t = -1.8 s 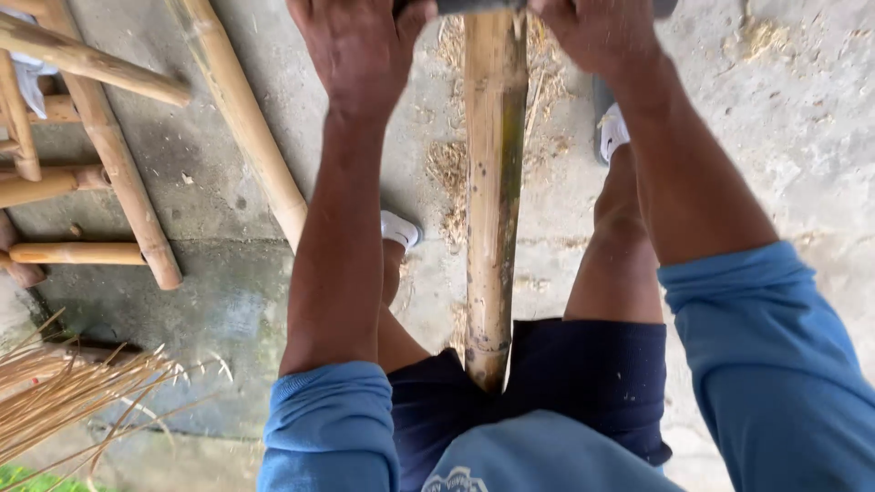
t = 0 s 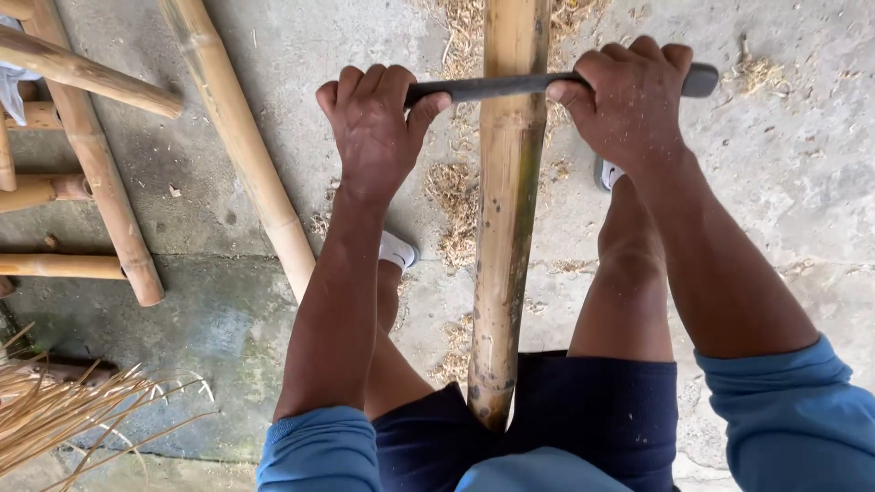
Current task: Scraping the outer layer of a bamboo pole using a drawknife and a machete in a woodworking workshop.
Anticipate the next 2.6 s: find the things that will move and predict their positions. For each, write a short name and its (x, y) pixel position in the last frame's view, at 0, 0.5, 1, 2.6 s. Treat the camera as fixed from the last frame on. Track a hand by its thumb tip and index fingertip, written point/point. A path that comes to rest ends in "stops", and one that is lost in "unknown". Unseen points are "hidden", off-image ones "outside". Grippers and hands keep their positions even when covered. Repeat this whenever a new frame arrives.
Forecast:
dark steel machete: (499, 86) (488, 50) (474, 7) outside

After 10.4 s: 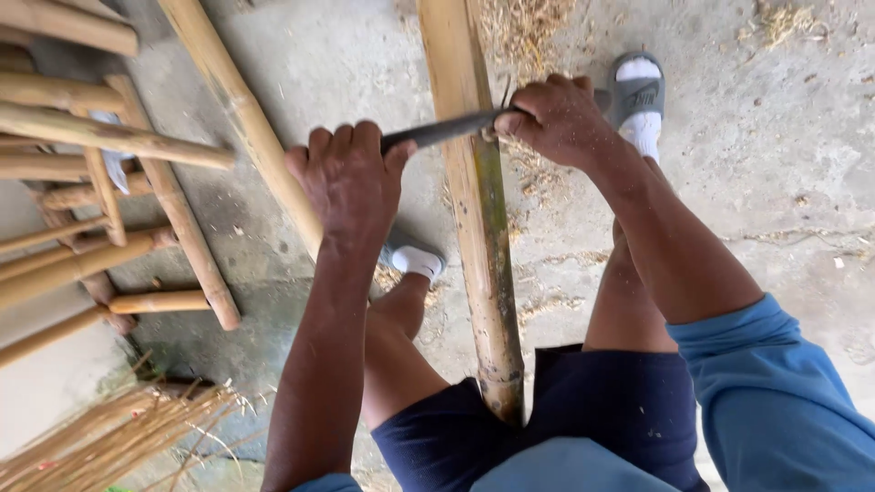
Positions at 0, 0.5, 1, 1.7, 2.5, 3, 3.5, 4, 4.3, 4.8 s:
dark steel machete: (465, 124) hidden hidden (450, 65) (475, 254) (489, 328) (563, 51) outside (600, 35) (691, 177)
partly scraped bamboo pole with green patch: (470, 144) (470, 144) (470, 144) (470, 144) (470, 144) (470, 144) (487, 91) (500, 113) (510, 156) (511, 138)

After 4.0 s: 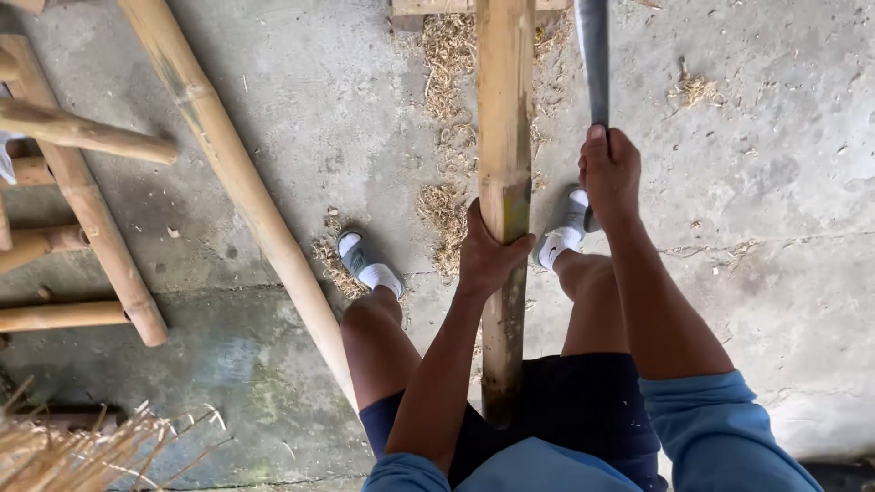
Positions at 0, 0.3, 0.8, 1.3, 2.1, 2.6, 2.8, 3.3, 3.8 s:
dark steel machete: (597, 82) (592, 133) (653, 233) (658, 203) hidden hidden hidden (531, 105) (535, 229)
partly scraped bamboo pole with green patch: (505, 180) (508, 214) (513, 201) (508, 181) (510, 226) stops
left hand: (530, 237)/(482, 196) (543, 270)/(504, 228) (573, 259)/(523, 221) (569, 213)/(507, 180) unknown
right hand: (594, 124)/(584, 152) (602, 190)/(592, 212) (640, 258)/(620, 275) (645, 241)/(624, 259) unknown

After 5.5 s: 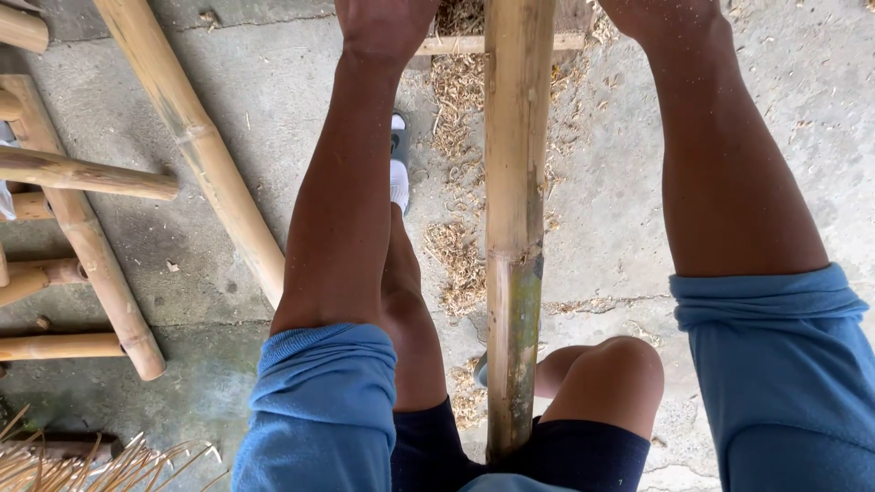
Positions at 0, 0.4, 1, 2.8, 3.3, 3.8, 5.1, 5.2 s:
dark steel machete: hidden hidden (517, 199) hidden (553, 235) (551, 284) (561, 160) (561, 175)

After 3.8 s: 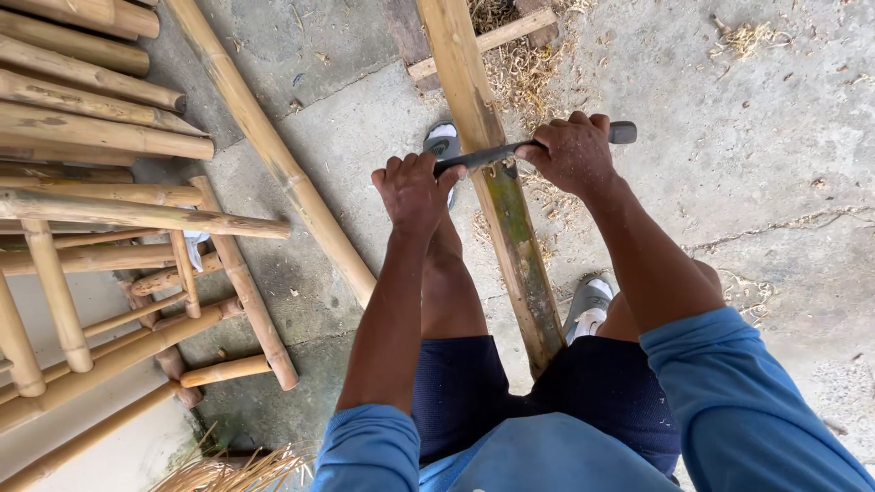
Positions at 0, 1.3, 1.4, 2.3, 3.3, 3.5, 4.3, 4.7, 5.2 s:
dark steel machete: (498, 152) (456, 35) (458, 45) (487, 128) (485, 128) (489, 149) (469, 69) (480, 126) (466, 57)
left hand: (465, 168)/(433, 168) (429, 41)/(403, 32) (432, 62)/(400, 57) (450, 138)/(421, 139) (455, 139)/(422, 136) (459, 159)/(428, 155) (448, 72)/(415, 62) (455, 137)/(425, 133) (433, 67)/(401, 75)

